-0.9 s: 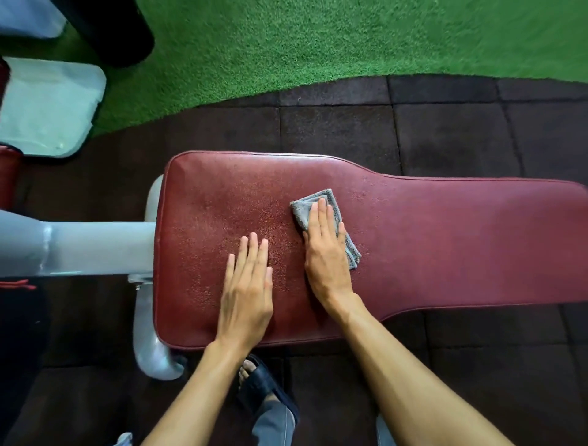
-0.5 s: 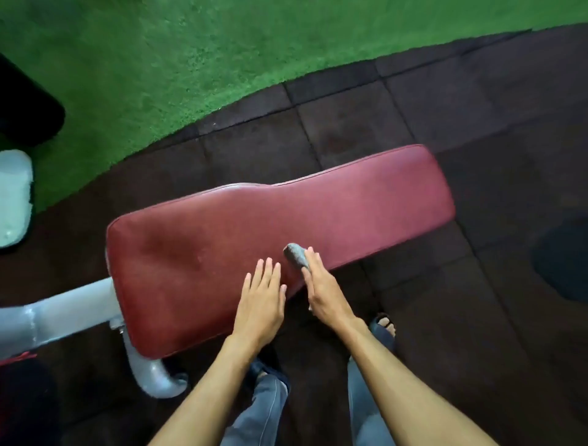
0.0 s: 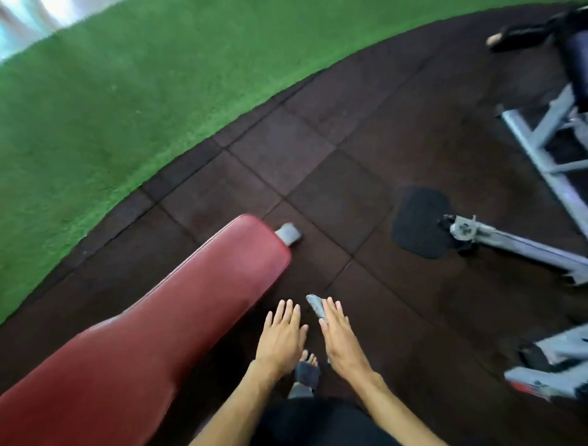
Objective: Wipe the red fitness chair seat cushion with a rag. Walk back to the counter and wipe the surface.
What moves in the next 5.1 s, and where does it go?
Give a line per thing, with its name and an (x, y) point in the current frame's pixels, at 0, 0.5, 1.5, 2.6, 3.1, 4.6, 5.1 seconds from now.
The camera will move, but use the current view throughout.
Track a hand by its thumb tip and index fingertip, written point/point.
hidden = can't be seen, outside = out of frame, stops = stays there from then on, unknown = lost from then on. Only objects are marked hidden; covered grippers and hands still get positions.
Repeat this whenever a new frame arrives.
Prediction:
gray folded rag: (319, 309) (403, 156) outside outside outside outside outside
left hand: (305, 322)/(297, 299) (387, 159)/(380, 150) outside outside outside outside outside
right hand: (323, 318)/(326, 296) (408, 160)/(412, 151) outside outside outside outside outside

